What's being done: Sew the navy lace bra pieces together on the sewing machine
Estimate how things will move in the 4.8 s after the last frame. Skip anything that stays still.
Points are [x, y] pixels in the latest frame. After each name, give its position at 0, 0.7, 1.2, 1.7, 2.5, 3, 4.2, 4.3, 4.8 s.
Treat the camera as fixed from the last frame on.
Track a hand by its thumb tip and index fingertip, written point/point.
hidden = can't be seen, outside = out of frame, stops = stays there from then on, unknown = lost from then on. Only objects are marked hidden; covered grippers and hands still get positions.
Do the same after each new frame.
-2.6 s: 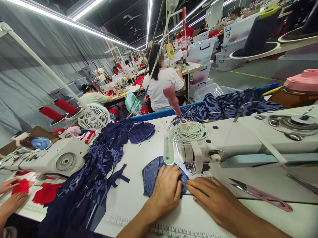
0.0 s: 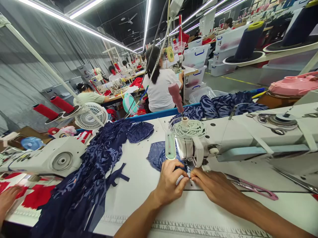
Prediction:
left hand: [188, 178]/[188, 178] [181, 167]/[183, 171] [182, 169]/[182, 171] [182, 169]/[182, 172] [175, 176]/[185, 172] [174, 173]/[185, 171] stops
right hand: [195, 176]/[196, 182] [201, 174]/[189, 172] unknown

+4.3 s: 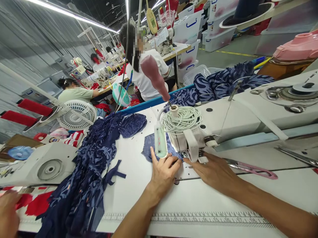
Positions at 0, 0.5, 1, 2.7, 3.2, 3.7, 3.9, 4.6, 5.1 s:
left hand: [170, 163]/[182, 160] [171, 163]/[181, 160] [172, 163]/[182, 162] [170, 162]/[179, 159] [170, 162]/[179, 158] [167, 162]/[178, 157] [168, 162]/[178, 155] [170, 165]/[181, 159] [168, 161]/[178, 155]

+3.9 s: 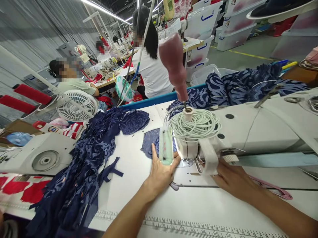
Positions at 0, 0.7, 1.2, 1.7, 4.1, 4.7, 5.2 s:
navy lace bra cup: [151, 143] [152, 144] [151, 142] [148, 153] [148, 188] [143, 193] [127, 215]
left hand: [168, 166]/[180, 160] [170, 169]/[183, 165] [168, 165]/[180, 160] [164, 161]/[170, 162] [151, 205]/[156, 210] [145, 202]/[149, 204] [118, 213]/[120, 219]

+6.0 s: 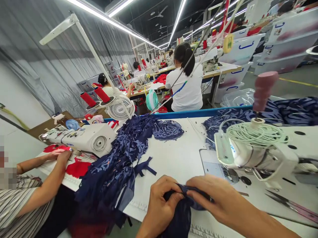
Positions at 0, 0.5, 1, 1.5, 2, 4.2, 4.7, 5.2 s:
navy lace bra cup: [179, 218] [208, 235] outside outside [206, 226] [219, 208] stops
navy lace bra cup: [192, 197] [221, 212] [191, 194] [188, 194] [210, 210] [227, 204] stops
left hand: [180, 192]/[183, 196] [211, 206]/[213, 206] [225, 206]/[220, 209] [212, 209]/[210, 206] [212, 192]/[213, 197] [222, 172]/[218, 168] [224, 173]/[220, 172] [219, 174]/[219, 174]
right hand: [190, 190]/[189, 196] [224, 201]/[223, 206] [226, 206]/[220, 210] [225, 214]/[219, 219] [219, 192]/[223, 202] unknown

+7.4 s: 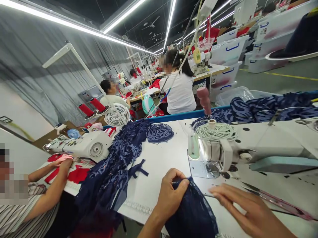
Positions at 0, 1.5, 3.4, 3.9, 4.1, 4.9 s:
navy lace bra cup: [193, 213] outside hidden hidden hidden outside
navy lace bra cup: [200, 206] outside hidden hidden hidden outside
navy lace bra band with straps: hidden hidden [102, 163] [167, 192] [238, 224] [187, 203]
left hand: [187, 180]/[185, 183] [230, 216]/[222, 215] [89, 138]/[94, 142] unknown
right hand: [218, 195]/[210, 197] [231, 211]/[230, 214] unknown

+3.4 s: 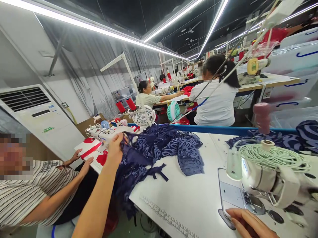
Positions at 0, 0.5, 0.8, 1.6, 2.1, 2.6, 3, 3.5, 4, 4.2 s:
navy lace bra band with straps: [133, 153] [197, 201] outside [213, 225] [207, 225] outside outside outside outside outside

